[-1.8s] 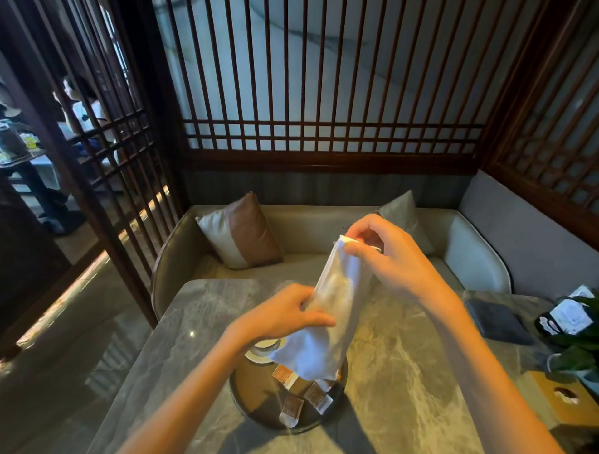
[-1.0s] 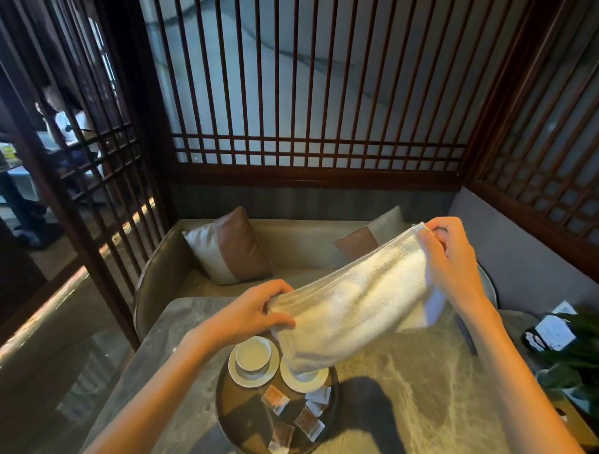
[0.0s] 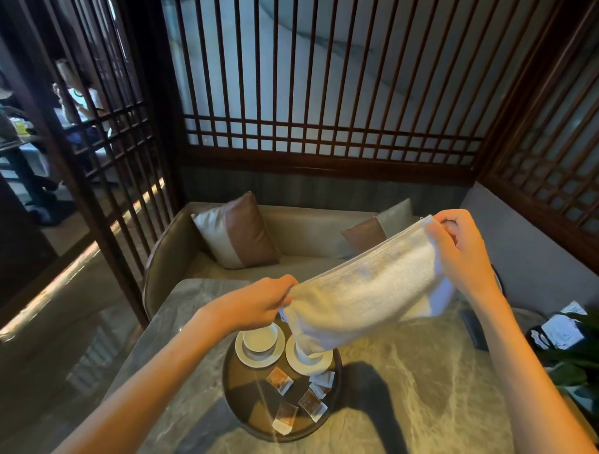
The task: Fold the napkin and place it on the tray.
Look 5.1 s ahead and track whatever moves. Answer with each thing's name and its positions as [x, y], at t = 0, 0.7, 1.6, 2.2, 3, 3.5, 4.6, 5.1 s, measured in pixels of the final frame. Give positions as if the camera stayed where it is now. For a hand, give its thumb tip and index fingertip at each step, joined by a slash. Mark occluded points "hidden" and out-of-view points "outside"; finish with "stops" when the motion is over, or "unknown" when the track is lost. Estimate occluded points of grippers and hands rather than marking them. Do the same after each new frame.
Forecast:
white cloth napkin: [367, 288] [343, 279] [336, 275] [348, 279] [343, 296] [336, 338] [340, 341] [334, 341]
left hand: [291, 299]/[298, 295] [269, 264]/[270, 266] [245, 251]/[247, 241] [264, 233]/[268, 237] [308, 262]/[311, 269] [339, 288]/[341, 291] [343, 278]/[349, 281] [338, 280]/[348, 282]
right hand: [429, 223]/[431, 221] [417, 234]/[419, 232] [412, 237]/[412, 230] [429, 234]/[426, 231] [380, 262]/[381, 268] [348, 299]/[342, 288] [334, 296]/[348, 279] [337, 299]/[338, 273]

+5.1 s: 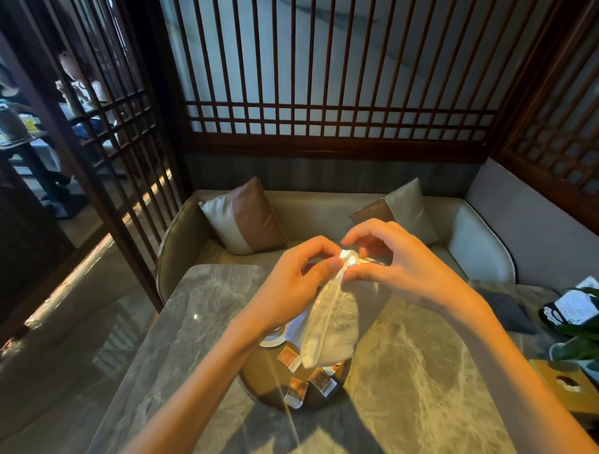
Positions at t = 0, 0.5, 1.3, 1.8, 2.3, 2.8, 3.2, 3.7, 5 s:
white cloth napkin: [337, 314] [345, 292] [342, 276] [344, 293] [330, 297] [330, 282] [332, 274] [335, 254] [313, 283]
left hand: [340, 254]/[349, 257] [344, 294]/[341, 268] [278, 224]/[316, 227] [312, 263]/[321, 275] [305, 274]/[306, 280] [306, 275]/[305, 256] [307, 271]/[305, 247] [297, 251]/[301, 236] [269, 266]/[277, 264]
right hand: [338, 273]/[340, 247] [349, 248]/[351, 242] [369, 213]/[371, 229] [376, 246]/[365, 269] [356, 284]/[353, 267] [353, 285]/[357, 261] [358, 270]/[359, 249] [369, 255]/[368, 237] [355, 262]/[346, 258]

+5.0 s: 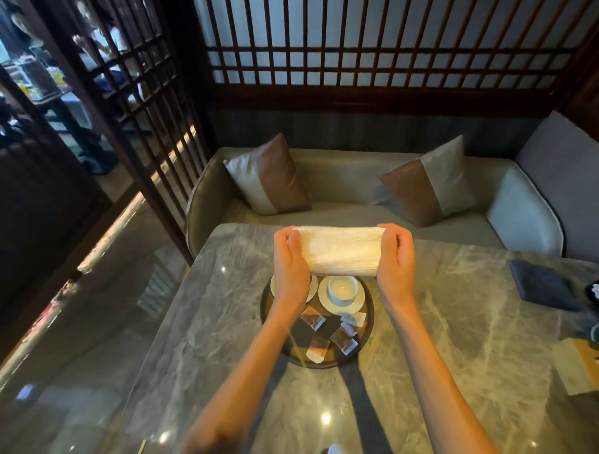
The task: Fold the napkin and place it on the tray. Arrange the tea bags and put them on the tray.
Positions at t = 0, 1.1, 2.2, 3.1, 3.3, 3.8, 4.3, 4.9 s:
white cloth napkin: [342, 251] [288, 322] stops
bunch of orange and white tea bags: [333, 332] [333, 332] [333, 332] [336, 334] [329, 341] [325, 338] [300, 346] [300, 340]
left hand: [295, 231]/[304, 230] [266, 314]/[268, 314] [302, 352]/[305, 323] [303, 338]/[307, 311] [309, 339]/[307, 323] [293, 348]/[301, 358] [282, 341]/[285, 332] [305, 330]/[308, 333]
right hand: [389, 231]/[379, 226] [313, 325]/[315, 322] [319, 312]/[317, 317] [341, 340]/[341, 340] [334, 358]/[331, 355] [319, 342]/[323, 335] [314, 348]/[317, 345] [313, 343]/[312, 346]

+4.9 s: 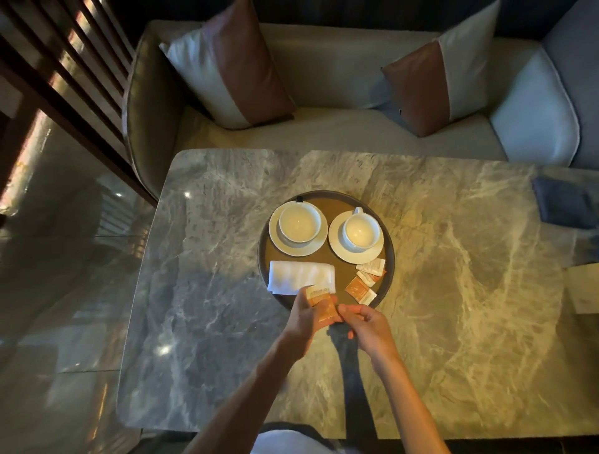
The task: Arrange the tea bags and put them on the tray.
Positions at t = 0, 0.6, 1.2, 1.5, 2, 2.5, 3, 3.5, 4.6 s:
bunch of orange and white tea bags: [324, 307] [334, 300] [382, 292] [364, 279] [345, 279] [365, 278] [368, 269] [354, 274] [399, 277]
left hand: [334, 299]/[335, 299] [337, 303]/[334, 288] [379, 286]/[382, 286] [364, 276]/[371, 268] [344, 278]/[345, 270] [347, 253]/[375, 266] [360, 254]/[371, 255] [356, 264]/[358, 262] [399, 266]/[392, 254]
right hand: [340, 309]/[339, 312] [370, 294]/[373, 293] [374, 270]/[371, 275] [381, 238]/[376, 240] [376, 274]/[382, 270] [379, 280]/[377, 277] [375, 257]/[376, 252] [386, 256]/[383, 258] [405, 278]/[407, 277]

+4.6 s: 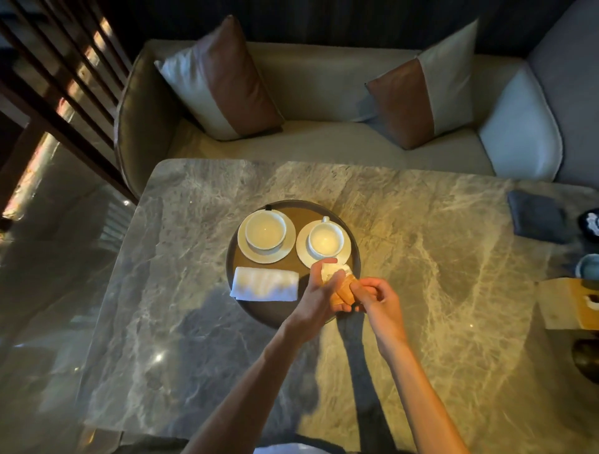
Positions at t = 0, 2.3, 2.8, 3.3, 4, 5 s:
bunch of orange and white tea bags: [341, 284] hidden [408, 272] [402, 295] [327, 290] [327, 291]

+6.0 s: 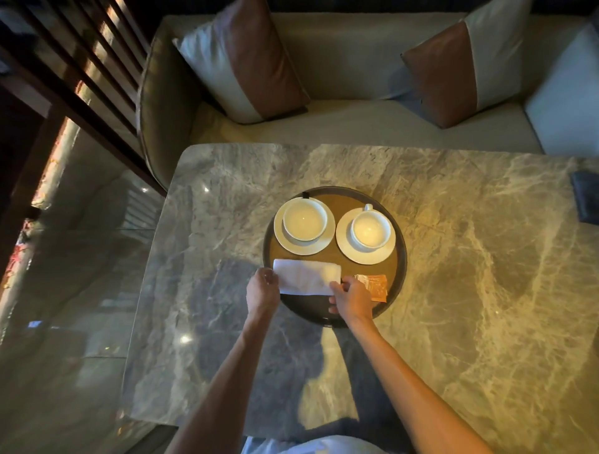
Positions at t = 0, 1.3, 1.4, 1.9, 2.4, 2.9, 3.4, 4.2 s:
left hand: [274, 275]/[273, 274] [278, 283]/[280, 286] [276, 284]/[277, 284] [302, 306]/[293, 274] [326, 316]/[322, 282] [348, 326]/[346, 285] [262, 266]/[266, 272] [263, 277]/[264, 272]
right hand: [333, 280]/[336, 281] [340, 285]/[341, 286] [338, 285]/[335, 290] [319, 308]/[333, 276] [357, 300]/[372, 275] [364, 309]/[378, 280] [403, 276]/[403, 278] [398, 280]/[400, 279]

